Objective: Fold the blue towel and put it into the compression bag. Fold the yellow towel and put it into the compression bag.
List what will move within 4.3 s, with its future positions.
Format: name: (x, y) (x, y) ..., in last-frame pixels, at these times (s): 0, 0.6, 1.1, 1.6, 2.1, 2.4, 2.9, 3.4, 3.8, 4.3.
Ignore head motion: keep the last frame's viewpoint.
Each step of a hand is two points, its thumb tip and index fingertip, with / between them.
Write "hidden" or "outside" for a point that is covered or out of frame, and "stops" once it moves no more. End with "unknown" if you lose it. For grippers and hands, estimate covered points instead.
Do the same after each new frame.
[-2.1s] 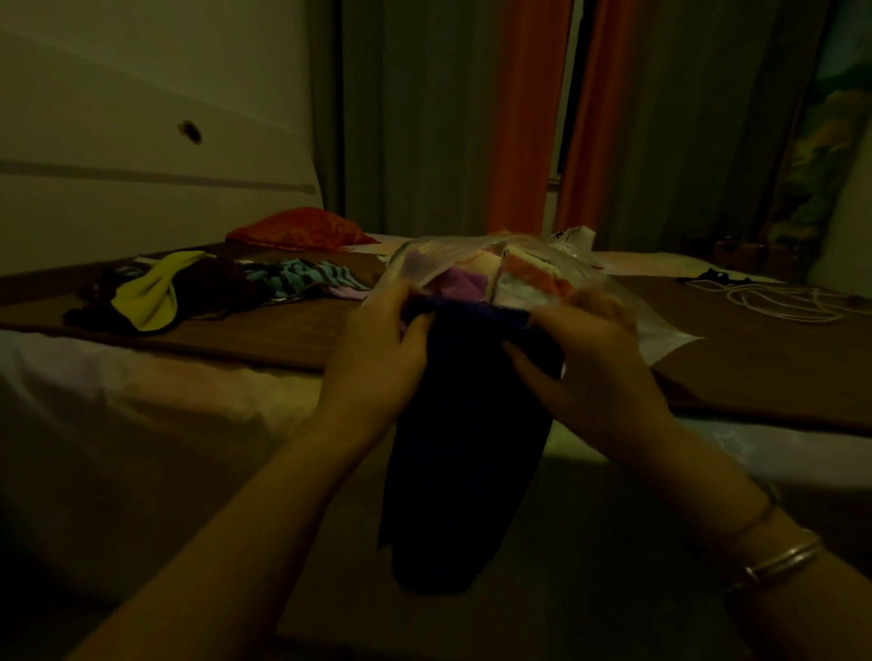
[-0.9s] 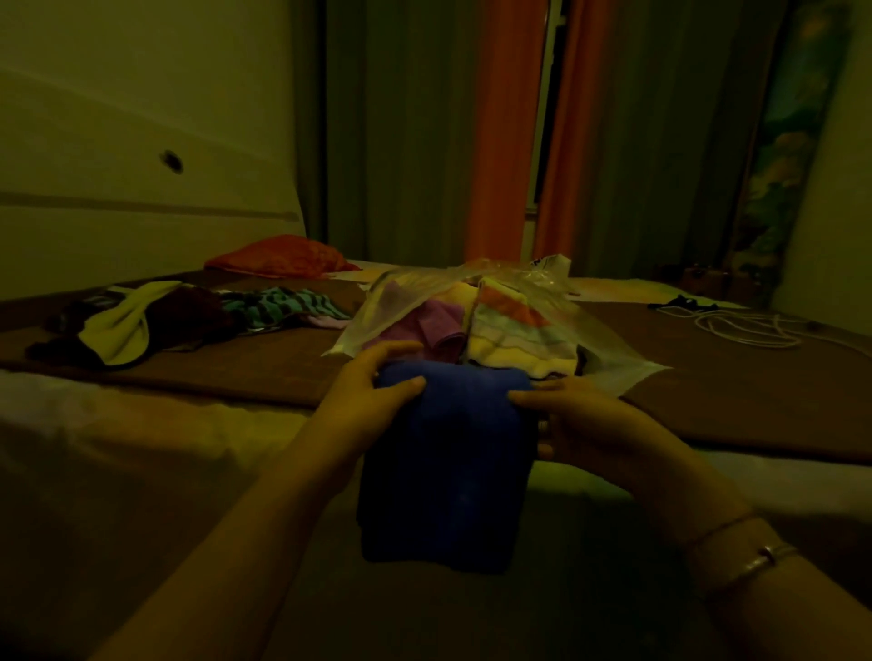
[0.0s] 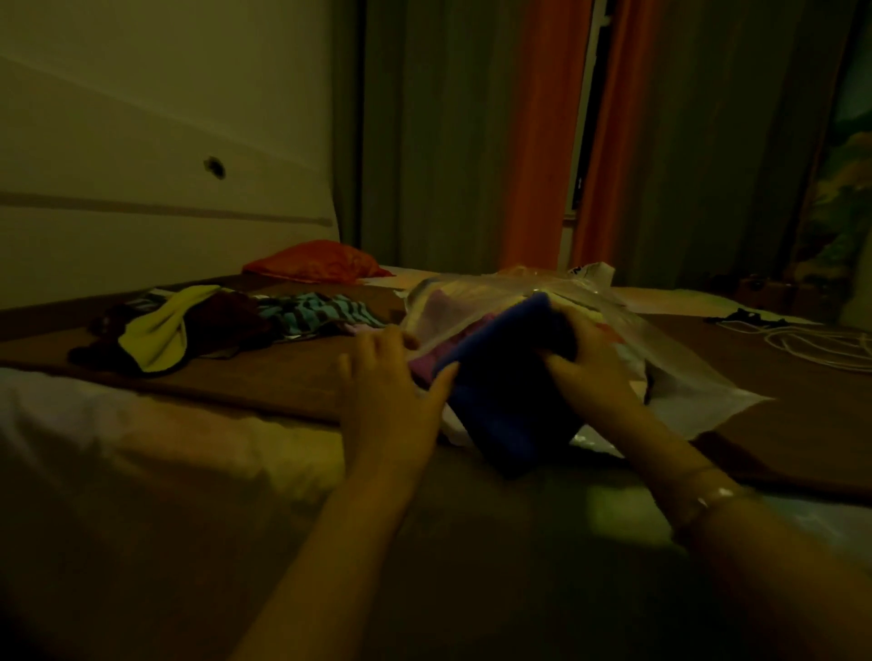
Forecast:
blue towel: (507, 384) (469, 349) (450, 330) (464, 348) stops
yellow towel with dark trim and gray back: (161, 328) (161, 328) (161, 328) (161, 328) (161, 328) (150, 329) (220, 367) (364, 459) (462, 534) (473, 552)
left hand: (456, 360)/(412, 334) (418, 368)/(412, 381) (399, 373)/(408, 403) (346, 373)/(359, 398) (81, 424)/(100, 422) (108, 426)/(117, 424) (183, 396)/(155, 359) (297, 377)/(284, 384) (384, 405)/(387, 409) (482, 404)/(474, 379)
right hand: (538, 340)/(538, 304) (430, 357)/(436, 338) (416, 365)/(417, 330) (416, 374)/(424, 387) (195, 378)/(192, 367) (149, 370)/(157, 371) (254, 332)/(254, 339) (479, 336)/(463, 339) (547, 342)/(533, 333) (481, 377)/(466, 369)

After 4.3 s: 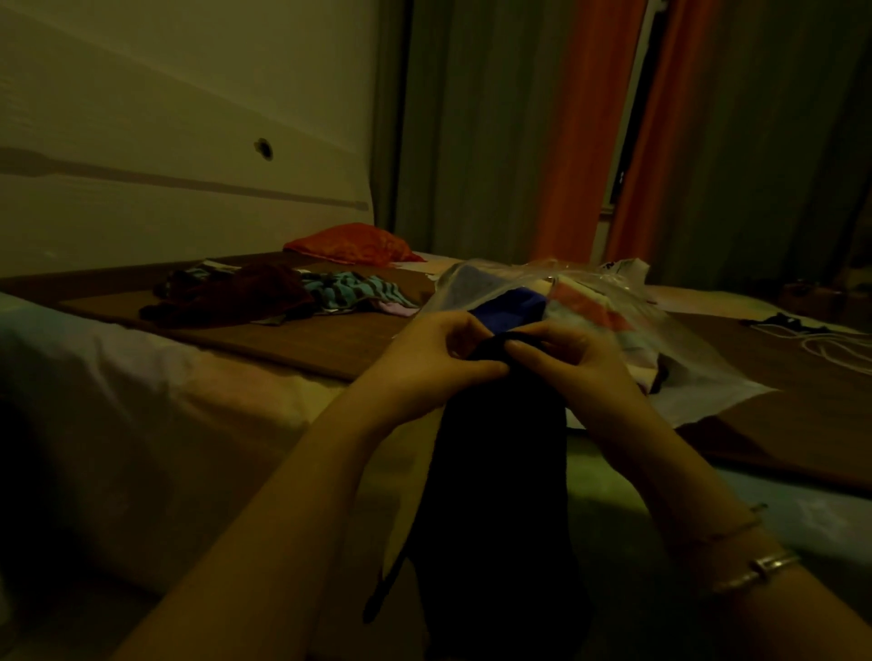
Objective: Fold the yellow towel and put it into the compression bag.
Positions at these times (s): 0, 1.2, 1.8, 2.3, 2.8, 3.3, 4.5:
yellow towel with dark trim and gray back: (490, 497) (482, 501) (451, 516) (476, 516) (447, 461) (477, 504) (444, 509)
left hand: (508, 367)/(502, 347) (345, 334)/(386, 331) (471, 367)/(467, 333) (532, 354)/(547, 347) (439, 325)/(465, 319) (437, 344)/(454, 336) (468, 365)/(503, 364)
right hand: (508, 343)/(495, 335) (564, 415)/(591, 429) (558, 387)/(536, 381) (524, 339)/(532, 345) (516, 367)/(540, 428) (535, 405)/(546, 442) (560, 467)/(591, 460)

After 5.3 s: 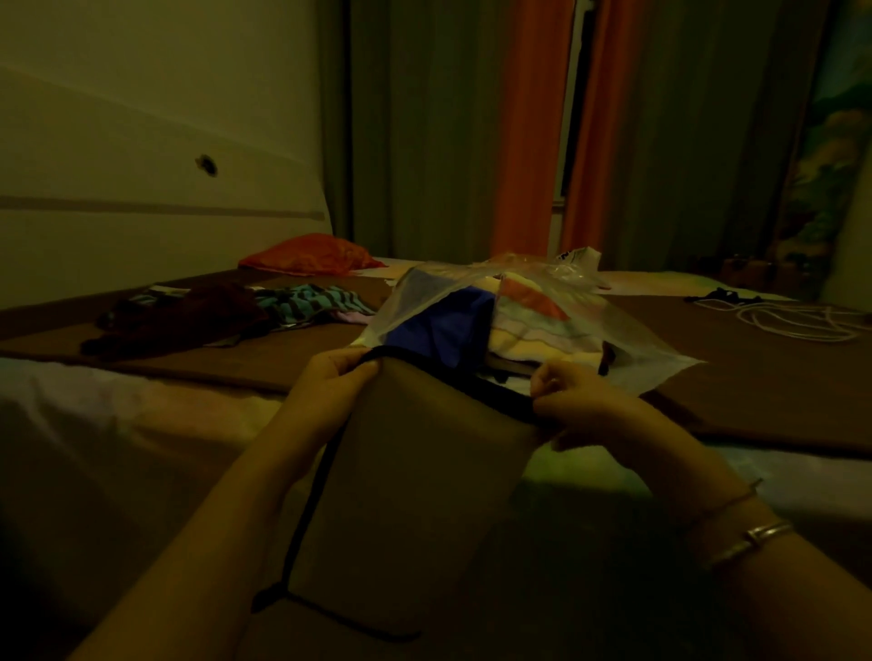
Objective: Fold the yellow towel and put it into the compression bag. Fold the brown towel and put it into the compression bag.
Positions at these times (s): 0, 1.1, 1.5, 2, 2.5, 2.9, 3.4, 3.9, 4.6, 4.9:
yellow towel with dark trim and gray back: (409, 491) (513, 439) (483, 455) (479, 438) (502, 391) (550, 336) (560, 337) (552, 339) stops
left hand: (377, 359)/(398, 354) (438, 323)/(391, 305) (432, 375)/(439, 340) (407, 370)/(425, 361) (444, 338)/(427, 335) (482, 361)/(479, 349) (512, 405)/(473, 377) (490, 391)/(485, 368) (132, 402)/(143, 390) (104, 412)/(114, 399)
right hand: (533, 409)/(528, 398) (548, 331)/(536, 339) (573, 366)/(566, 370) (536, 422)/(538, 399) (533, 333)/(536, 333) (597, 321)/(615, 306) (498, 361)/(516, 313) (498, 377)/(500, 326) (227, 357)/(231, 356) (178, 355)/(194, 374)

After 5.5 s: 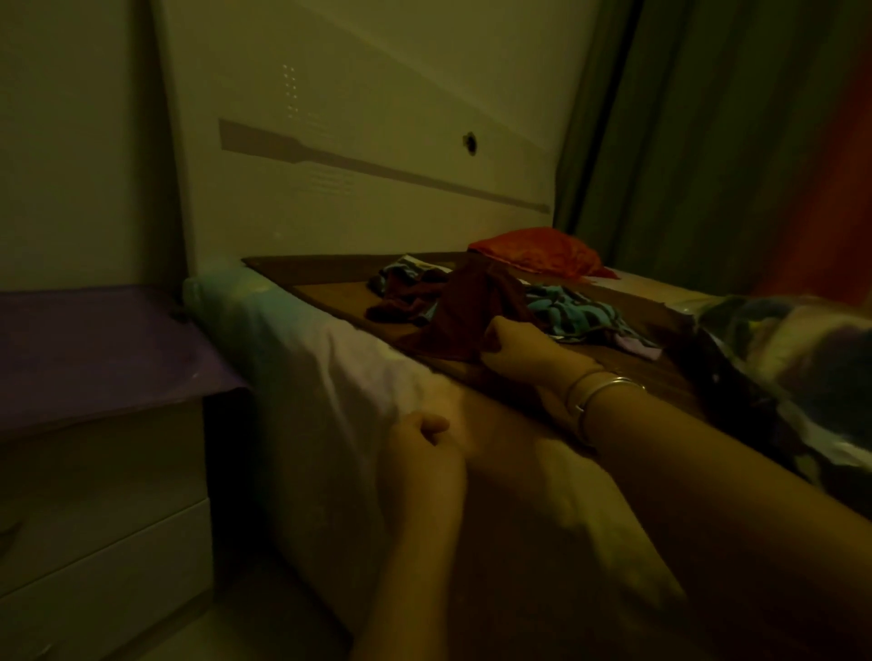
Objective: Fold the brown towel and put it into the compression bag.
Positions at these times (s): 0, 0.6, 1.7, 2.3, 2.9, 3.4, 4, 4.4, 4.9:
brown towel: (470, 308) (523, 393) outside outside outside outside outside outside outside
left hand: (434, 434)/(447, 414) (601, 469)/(602, 429) outside outside outside outside outside outside outside
right hand: (480, 352)/(487, 345) (721, 425)/(761, 473) outside unknown

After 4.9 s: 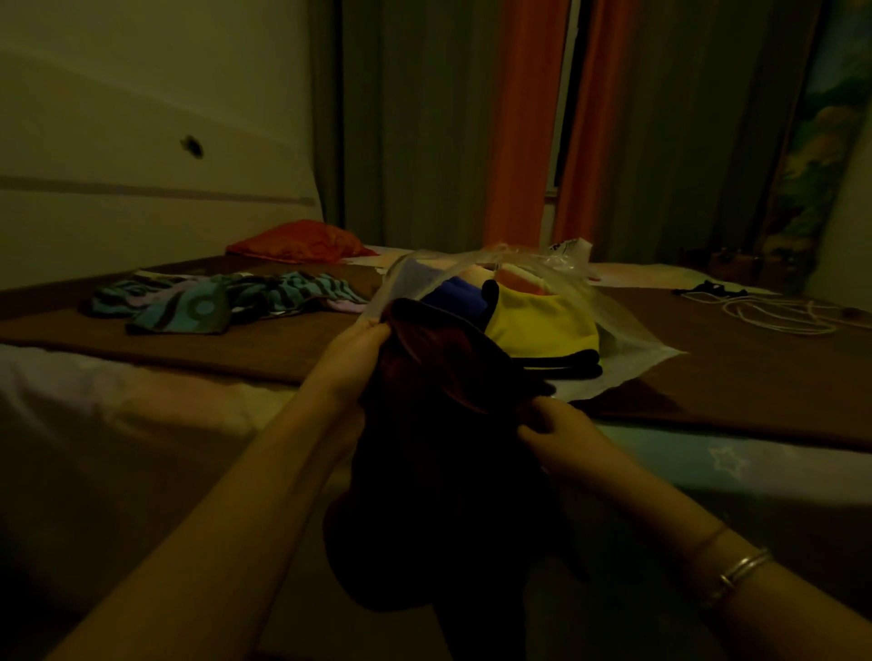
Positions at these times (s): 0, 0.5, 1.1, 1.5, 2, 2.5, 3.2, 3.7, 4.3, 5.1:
brown towel: (447, 463) (464, 496) (421, 446) (415, 462) (361, 481) (384, 478) (436, 498) (419, 496) (424, 494) (420, 502)
left hand: (400, 324)/(416, 317) (436, 346)/(452, 374) (384, 349)/(385, 345) (384, 341)/(400, 341) (361, 342)/(367, 351) (328, 346)/(346, 351) (436, 373)/(436, 383) (443, 383)/(442, 385) (432, 369)/(440, 367) (435, 362)/(443, 359)
right hand: (516, 427)/(508, 416) (460, 369)/(461, 366) (485, 398)/(474, 395) (470, 391)/(453, 384) (425, 416)/(413, 413) (439, 394)/(433, 382) (433, 392)/(444, 386) (434, 407)/(428, 396) (429, 380)/(424, 389) (448, 390)/(448, 370)

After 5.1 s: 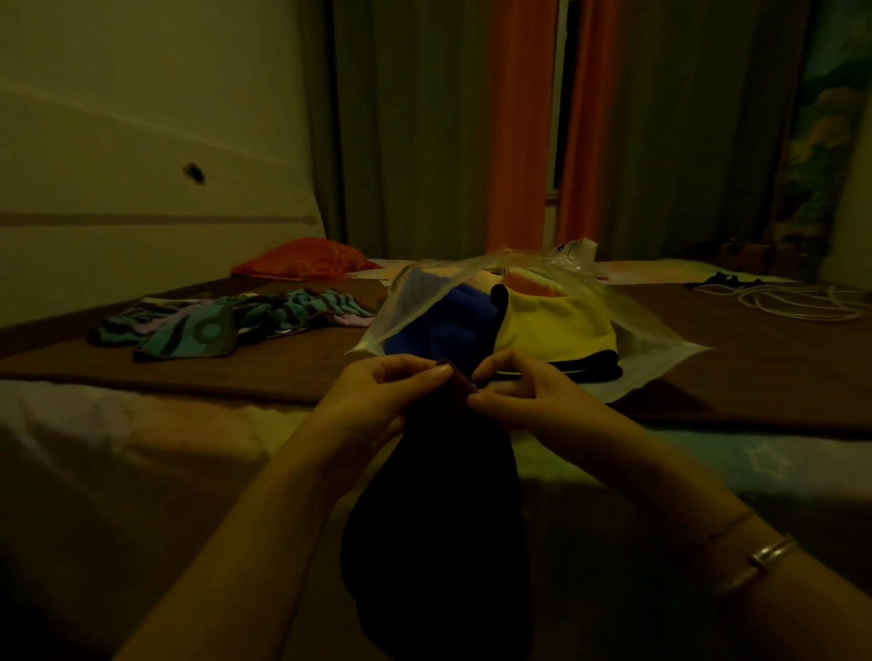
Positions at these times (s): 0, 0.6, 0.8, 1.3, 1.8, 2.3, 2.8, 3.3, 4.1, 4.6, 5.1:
brown towel: (443, 525) (450, 530) (430, 540) (442, 543) (429, 529) (457, 525) (467, 530) (453, 503) (433, 516) (449, 505) (471, 493)
left hand: (450, 374)/(457, 370) (419, 360)/(420, 352) (447, 388)/(446, 380) (454, 384)/(456, 378) (398, 357)/(400, 355) (380, 354)/(378, 361) (458, 433)/(463, 424) (426, 385)/(459, 380) (413, 391)/(446, 408) (403, 372)/(378, 385) (367, 393)/(363, 399)
right hand: (465, 402)/(463, 381) (477, 477)/(453, 436) (468, 437)/(448, 373) (463, 483)/(451, 448) (499, 495)/(489, 464) (508, 459)/(510, 440) (506, 441)/(507, 401) (508, 450)/(512, 439) (481, 462)/(503, 459) (569, 391)/(575, 390) (589, 358)/(584, 353)

